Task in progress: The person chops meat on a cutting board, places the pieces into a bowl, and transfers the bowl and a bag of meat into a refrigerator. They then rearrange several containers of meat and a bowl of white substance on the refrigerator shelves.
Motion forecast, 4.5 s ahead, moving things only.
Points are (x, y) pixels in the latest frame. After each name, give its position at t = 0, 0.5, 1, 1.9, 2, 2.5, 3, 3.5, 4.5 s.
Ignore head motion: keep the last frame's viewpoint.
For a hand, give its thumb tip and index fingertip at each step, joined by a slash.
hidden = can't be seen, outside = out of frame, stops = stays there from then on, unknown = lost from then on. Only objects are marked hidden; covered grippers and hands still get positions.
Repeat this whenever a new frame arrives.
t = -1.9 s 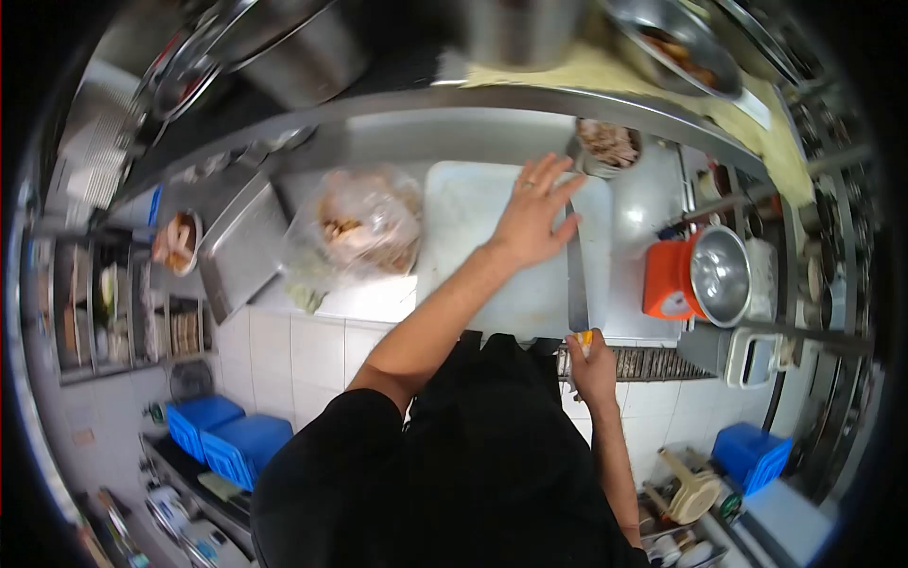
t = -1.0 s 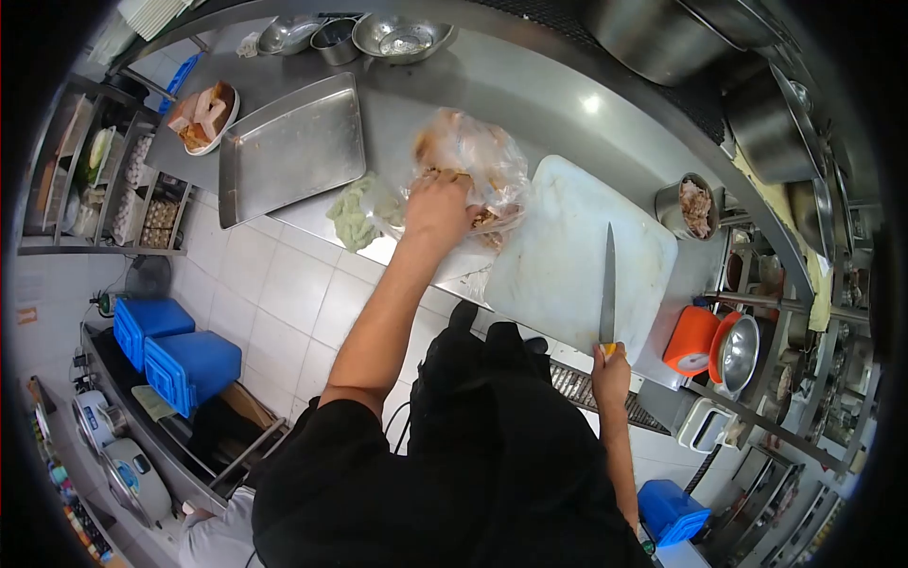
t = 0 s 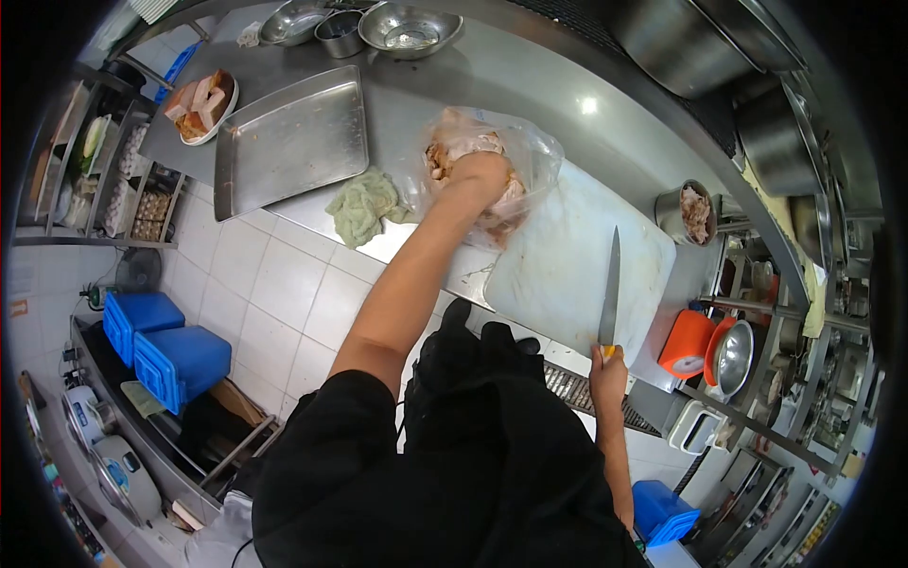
knife with yellow handle: (611, 302) (612, 302) (612, 300) (611, 300) (612, 301) (611, 300) (605, 294) (594, 296) (586, 267)
pale meat piece with golden skin: hidden (511, 187) (506, 179) (503, 173) (507, 178) (579, 286) (571, 287) (580, 292) (579, 291)
left hand: (497, 178)/(501, 172) (498, 191)/(501, 179) (501, 181)/(502, 173) (490, 168)/(490, 169) (496, 176)/(497, 177) (565, 305)/(577, 283) (563, 292)/(568, 276) (573, 282)/(576, 276) (573, 281)/(577, 275)
right hand: (596, 348)/(610, 352) (597, 349)/(614, 350) (596, 348)/(613, 350) (597, 349)/(616, 348) (598, 348)/(615, 348) (596, 348)/(610, 353) (598, 341)/(614, 344) (596, 349)/(614, 348) (592, 324)/(606, 323)

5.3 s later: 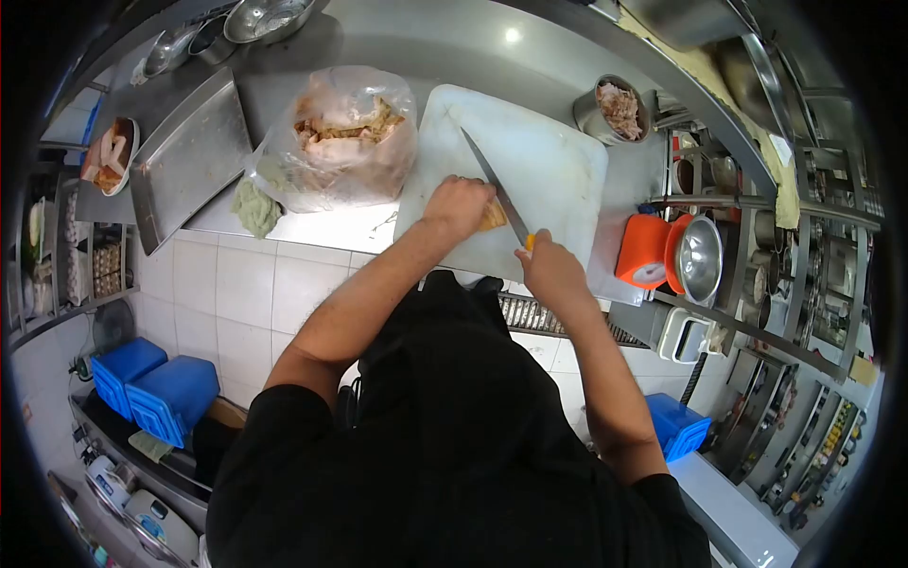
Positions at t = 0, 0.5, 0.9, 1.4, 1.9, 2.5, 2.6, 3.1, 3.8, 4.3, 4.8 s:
knife with yellow handle: (502, 196) (494, 192) (488, 180) (496, 200) (491, 194) (480, 182) (480, 181) (479, 188) (472, 185) (473, 185) (514, 260)
left hand: (480, 210)/(484, 201) (480, 212)/(482, 203) (480, 208)/(483, 205) (479, 211)/(481, 200) (479, 212)/(479, 200) (469, 213)/(473, 204) (471, 212)/(475, 203) (465, 213)/(466, 206) (461, 212)/(463, 208) (460, 209)/(459, 210) (492, 231)/(493, 188)
right hand: (520, 250)/(540, 245) (508, 249)/(527, 246) (502, 240)/(523, 238) (510, 253)/(531, 250) (505, 250)/(525, 247) (492, 241)/(510, 238) (493, 236)/(511, 234) (491, 244)/(512, 238) (481, 244)/(501, 240) (482, 245)/(504, 239) (511, 311)/(524, 307)

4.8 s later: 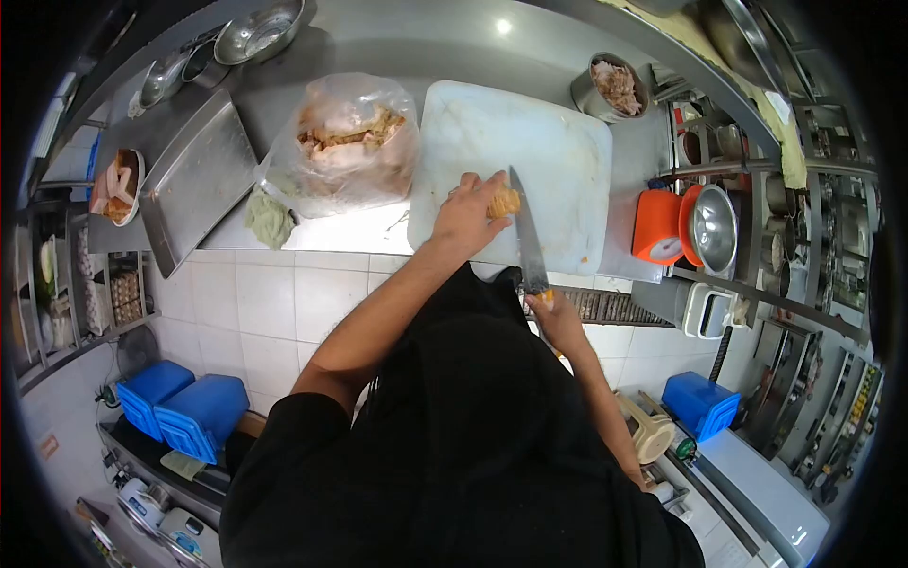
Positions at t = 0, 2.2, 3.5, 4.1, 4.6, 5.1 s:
knife with yellow handle: (529, 247) (631, 206) (565, 236) (593, 214) (587, 214) (577, 203)
pale meat piece with golden skin: (504, 203) (637, 100) (625, 84) hidden hidden hidden
left hand: (504, 219)/(499, 177) (620, 83)/(628, 69) (530, 205)/(529, 197) (628, 64)/(630, 46) (639, 96)/(635, 77) (464, 180)/(465, 161)
right hand: (530, 297)/(544, 293) (611, 254)/(607, 253) (570, 288)/(571, 289) (595, 263)/(597, 267) (590, 262)/(599, 258) (576, 250)/(591, 253)

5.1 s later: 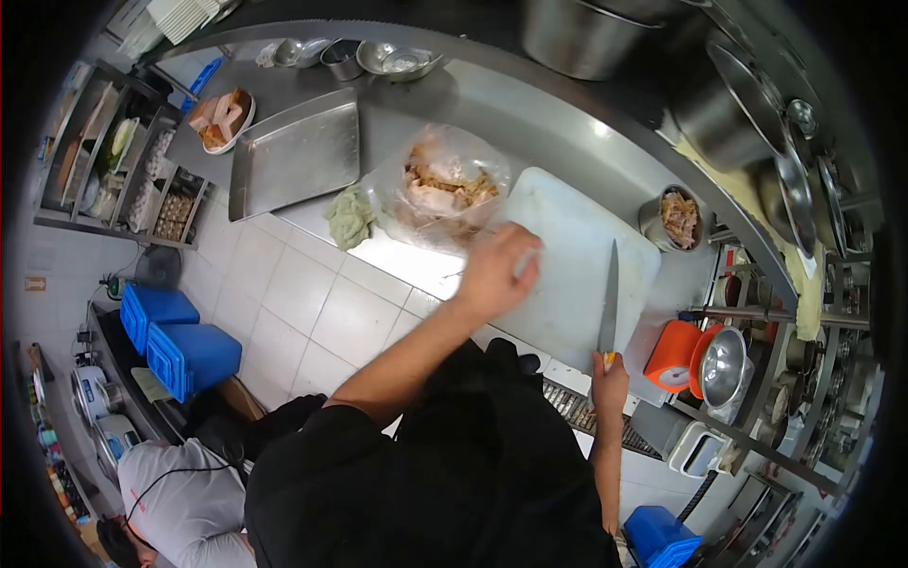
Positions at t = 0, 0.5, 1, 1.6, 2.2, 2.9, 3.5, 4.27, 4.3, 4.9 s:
clear plastic bag of meat: (444, 187) (443, 183) (437, 195) (431, 199) (432, 201) (435, 207) (427, 205) (433, 211) stops
left hand: (531, 260)/(537, 246) (439, 212)/(435, 192) (446, 249)/(440, 238) (449, 197)/(447, 188) (404, 235)/(407, 190) (436, 239)/(438, 211) (441, 236)/(442, 232) (444, 234)/(437, 215) (446, 233)/(439, 215) (426, 195)/(429, 188)

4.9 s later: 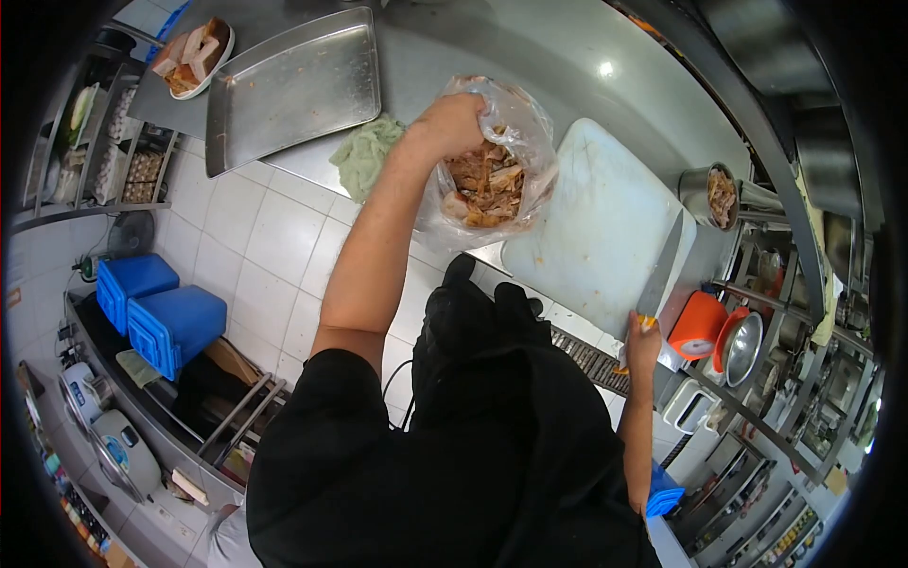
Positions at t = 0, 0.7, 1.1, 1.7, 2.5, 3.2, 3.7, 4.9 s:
knife with yellow handle: (661, 277) (660, 277) (660, 276) (660, 278) (661, 277) (623, 274) (625, 254) (616, 247)
browned meat piece: hidden (465, 180) (469, 174) (479, 172) (615, 283) (608, 281) (607, 279) (600, 284)
left hand: (480, 142)/(482, 132) (471, 190)/(461, 158) (462, 183)/(470, 166) (463, 180)/(467, 165) (605, 282)/(604, 276) (601, 273)/(610, 263) stops
right hand: (633, 313)/(641, 321) (634, 313)/(642, 321) (634, 313)/(641, 322) (634, 312)/(642, 322) (634, 312)/(643, 320) (622, 328)/(635, 332) (624, 312)/(636, 314) (613, 303)/(626, 304)

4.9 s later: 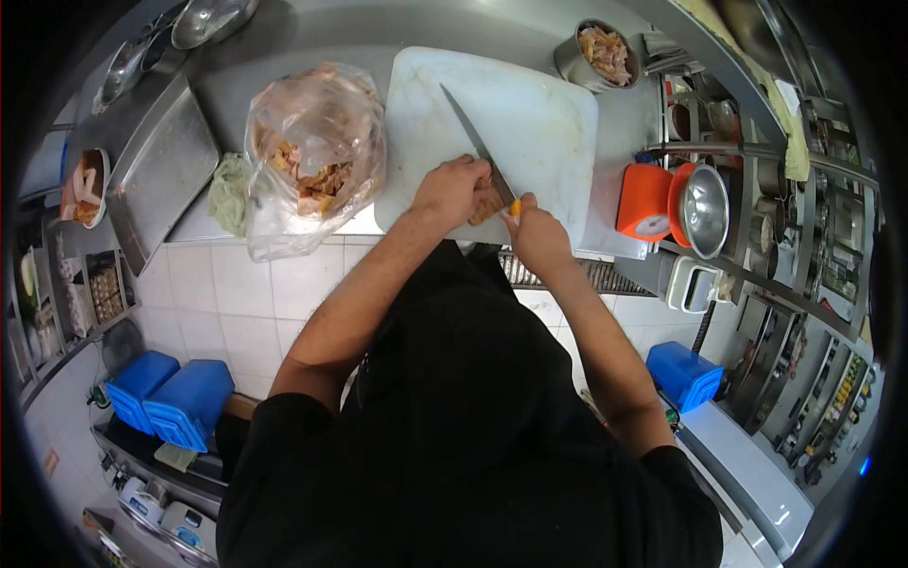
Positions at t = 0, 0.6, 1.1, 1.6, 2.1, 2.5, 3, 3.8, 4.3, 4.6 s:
knife with yellow handle: (487, 158) (487, 165) (485, 160) (491, 174) (491, 185) (479, 165) (477, 166) (475, 179) (475, 178) (474, 168)
left hand: (479, 192)/(481, 178) (479, 194)/(479, 181) (477, 196)/(479, 180) (474, 199)/(474, 180) (462, 202)/(466, 182) stops
right hand: (508, 218)/(528, 211) (507, 225)/(525, 222) (505, 222)/(524, 218) (510, 236)/(531, 232) (509, 246)/(530, 241) (496, 227)/(519, 220) (493, 227)/(515, 223) (490, 242)/(512, 237) (489, 239)/(510, 233) (489, 233)/(511, 227)

